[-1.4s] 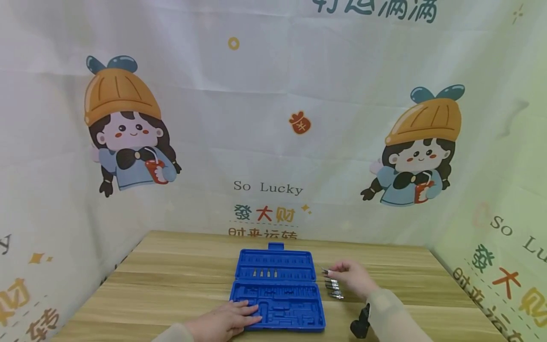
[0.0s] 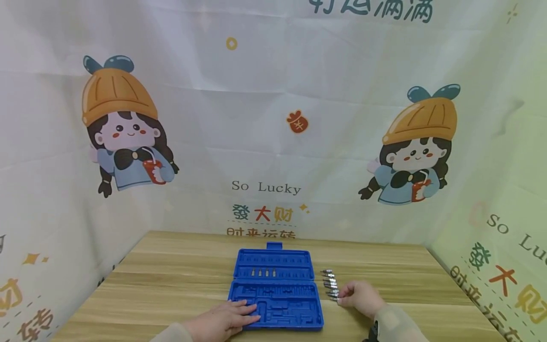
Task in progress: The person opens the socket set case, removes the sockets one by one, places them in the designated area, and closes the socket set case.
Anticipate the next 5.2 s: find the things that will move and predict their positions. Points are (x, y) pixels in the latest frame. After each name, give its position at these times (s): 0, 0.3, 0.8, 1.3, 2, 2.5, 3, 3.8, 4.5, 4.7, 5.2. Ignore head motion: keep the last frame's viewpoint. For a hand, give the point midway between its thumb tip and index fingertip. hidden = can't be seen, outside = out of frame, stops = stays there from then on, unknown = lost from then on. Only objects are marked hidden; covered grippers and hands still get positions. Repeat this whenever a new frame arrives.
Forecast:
silver bit socket: (274, 274) (274, 274) (274, 274) (274, 274) (274, 274) (273, 274) (274, 274) (274, 273) (275, 268) (276, 266) (295, 265)
right hand: (328, 292) (328, 291) (320, 274) (288, 251) (269, 258) (268, 266) (267, 266) (268, 266) (268, 261) (270, 260) (288, 261)

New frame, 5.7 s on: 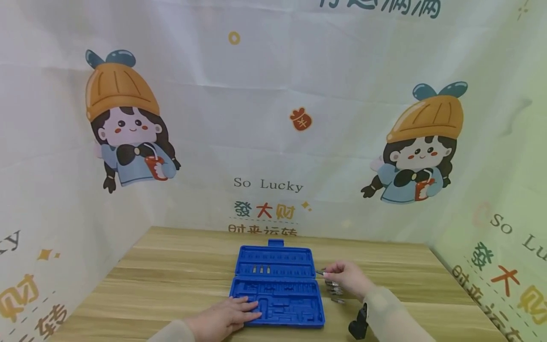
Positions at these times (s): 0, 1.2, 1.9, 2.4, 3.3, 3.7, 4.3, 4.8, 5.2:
silver bit socket: (321, 272) (337, 299) stops
right hand: (314, 268) (328, 291) (330, 290) (311, 268) (262, 256) stops

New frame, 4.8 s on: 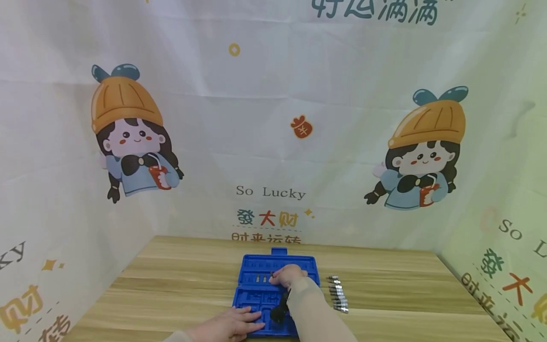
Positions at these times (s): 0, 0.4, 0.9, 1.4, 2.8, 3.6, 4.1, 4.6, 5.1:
silver bit socket: (272, 278) (270, 276) (275, 269) (286, 267) (344, 311) stops
right hand: (266, 272) (266, 269) (267, 264) (279, 264) (334, 303) (336, 305) (314, 278) (277, 253) (265, 260)

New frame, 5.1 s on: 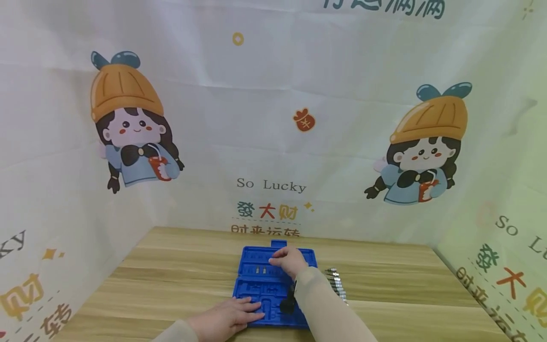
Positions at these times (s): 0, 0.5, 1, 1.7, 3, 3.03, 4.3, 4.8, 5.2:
silver bit socket: (265, 271) (264, 271) (264, 272) (265, 270) (265, 267) (266, 266) (325, 282) (337, 299) (341, 307)
right hand: (265, 252) (260, 262) (258, 262) (260, 264) (260, 260) (261, 260) (317, 276) (329, 292) (332, 300)

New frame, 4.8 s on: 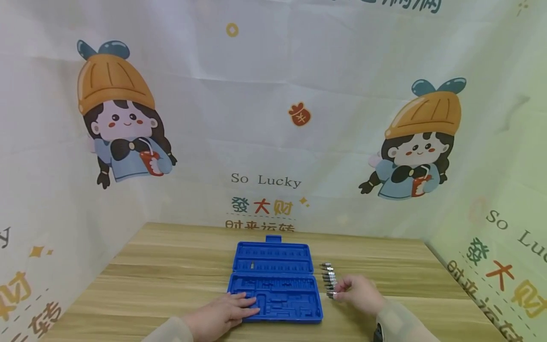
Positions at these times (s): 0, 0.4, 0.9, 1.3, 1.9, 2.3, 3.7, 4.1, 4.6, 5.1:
right hand: (324, 287) (326, 294) (328, 294) (328, 294) (318, 280) (282, 251) (247, 258) stops

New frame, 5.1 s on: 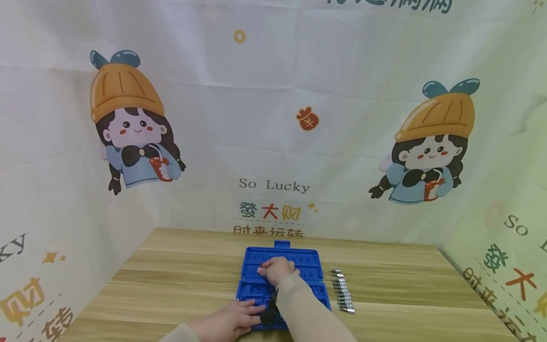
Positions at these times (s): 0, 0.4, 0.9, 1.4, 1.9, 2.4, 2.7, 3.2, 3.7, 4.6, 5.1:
blue plastic socket case: (282, 287) (282, 287) (282, 287) (282, 287) (282, 287) (282, 287) (282, 287) (282, 287) (282, 287) (283, 287) (283, 275)
silver bit socket: (260, 269) (262, 263) (277, 262) (313, 271) (342, 296) (349, 314) stops
right hand: (255, 262) (258, 257) (273, 258) (306, 265) (333, 288) (338, 304) (339, 306) (339, 306) (334, 292) (307, 246) (305, 224)

